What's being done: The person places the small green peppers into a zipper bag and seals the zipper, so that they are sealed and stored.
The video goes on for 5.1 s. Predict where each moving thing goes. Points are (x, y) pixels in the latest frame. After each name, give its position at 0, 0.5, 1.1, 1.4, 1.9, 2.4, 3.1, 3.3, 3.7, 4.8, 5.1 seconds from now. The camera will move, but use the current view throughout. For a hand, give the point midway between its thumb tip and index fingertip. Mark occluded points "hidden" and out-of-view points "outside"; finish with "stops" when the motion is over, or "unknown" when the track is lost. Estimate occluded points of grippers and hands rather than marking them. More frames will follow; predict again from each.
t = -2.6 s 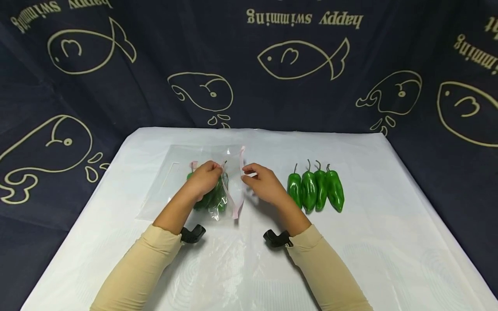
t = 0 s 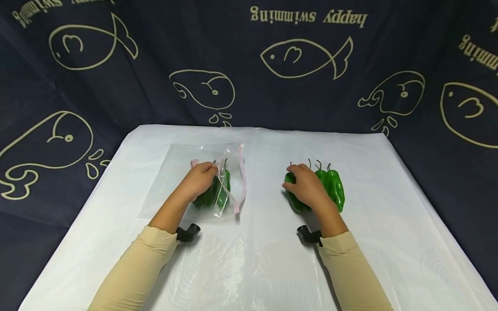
small green pepper: (293, 194) (289, 186) (285, 188) (278, 184) (251, 179) (235, 178) (232, 181) (232, 180) (232, 181) (223, 193) (225, 190)
small green pepper: (191, 175) (191, 175) (191, 175) (191, 175) (191, 175) (191, 175) (191, 175) (191, 175) (189, 177) (180, 182) (179, 182)
small green pepper: (206, 199) (206, 199) (206, 199) (206, 199) (206, 199) (206, 199) (206, 199) (206, 199) (205, 200) (193, 174) (193, 173)
small green pepper: (223, 190) (223, 190) (223, 190) (223, 190) (223, 190) (223, 190) (223, 190) (223, 190) (221, 195) (209, 199) (209, 198)
right hand: (286, 178) (286, 179) (280, 178) (272, 171) (247, 164) (235, 168) (232, 174) (234, 175) (235, 176) (229, 180) (240, 175)

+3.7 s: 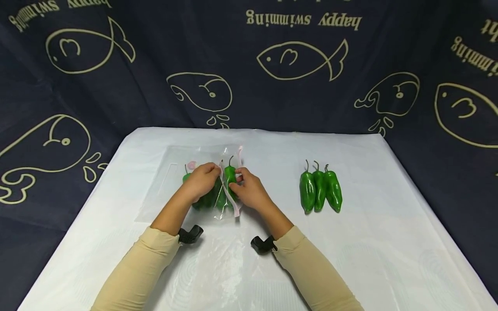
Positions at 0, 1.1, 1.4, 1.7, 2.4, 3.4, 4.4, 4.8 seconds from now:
small green pepper: (230, 182) (220, 195) stops
small green pepper: (307, 191) (307, 191) (307, 191) (307, 191) (307, 191) (303, 190) (297, 187) (291, 185)
small green pepper: (187, 179) (178, 184) stops
small green pepper: (203, 201) (191, 176) stops
small green pepper: (219, 196) (207, 201) stops
right hand: (232, 178) (226, 182) (237, 176) (263, 168) (303, 171) (304, 177) (298, 176) (294, 173)

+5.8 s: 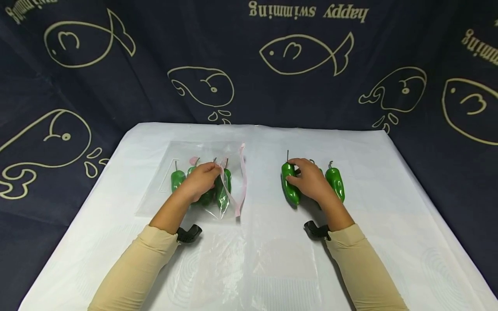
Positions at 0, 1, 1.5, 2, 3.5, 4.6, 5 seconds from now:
small green pepper: (224, 188) (224, 188) (224, 188) (224, 188) (211, 195) stops
small green pepper: (289, 184) (244, 180) (234, 183) (234, 183) (225, 189) (226, 186) (226, 186)
small green pepper: (208, 196) (208, 196) (208, 196) (208, 196) (198, 199) hidden hidden
right hand: (289, 169) (245, 165) (235, 171) (238, 175) (229, 175) (296, 160) (309, 166)

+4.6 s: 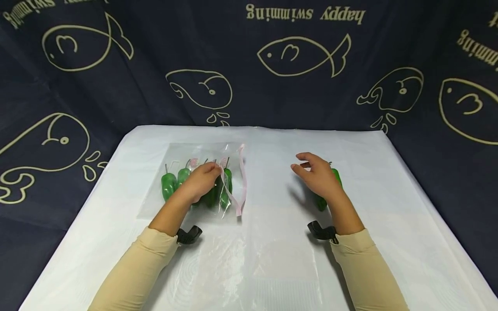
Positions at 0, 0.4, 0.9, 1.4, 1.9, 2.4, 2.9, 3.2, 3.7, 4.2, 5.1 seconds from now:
small green pepper: (320, 201) (320, 201) (317, 191) (317, 191) (317, 191) (313, 187) (290, 183) (274, 178) (249, 176) (240, 183) (236, 185)
right hand: (295, 161) (307, 167) (316, 174) (314, 176) (314, 177) (311, 173) (289, 167) (275, 162) (250, 163) (241, 171) (239, 176)

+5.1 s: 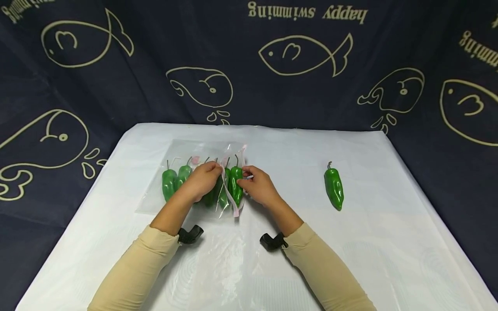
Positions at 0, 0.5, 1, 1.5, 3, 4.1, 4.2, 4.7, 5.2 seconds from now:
small green pepper: (209, 196) (204, 199) (199, 168) stops
small green pepper: (225, 187) (220, 195) (212, 196) stops
small green pepper: (237, 184) (233, 183) (226, 187) stops
small green pepper: (334, 188) (334, 188) (334, 188) (334, 188) (334, 188) (333, 188) (332, 187) (322, 182) (293, 180)
small green pepper: (170, 184) (164, 187) (160, 189) stops
small green pepper: (184, 174) (179, 177) (174, 179) stops
right hand: (239, 175) (235, 177) (232, 179) (246, 173) (337, 166) (335, 173) (335, 172) (322, 167) (292, 165)

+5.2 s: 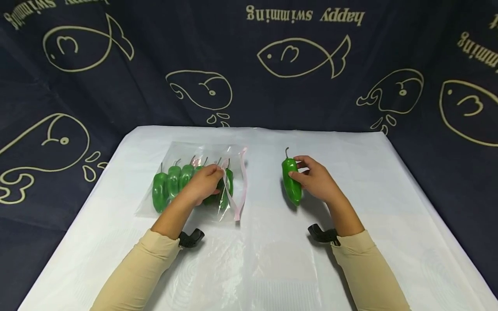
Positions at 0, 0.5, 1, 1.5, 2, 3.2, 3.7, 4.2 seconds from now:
small green pepper: (292, 181) (258, 181) (242, 188) (237, 189) (234, 185) (234, 188) stops
right hand: (292, 166) (257, 165) (240, 173) (237, 176) (236, 173) (236, 180) (247, 176) (247, 185)

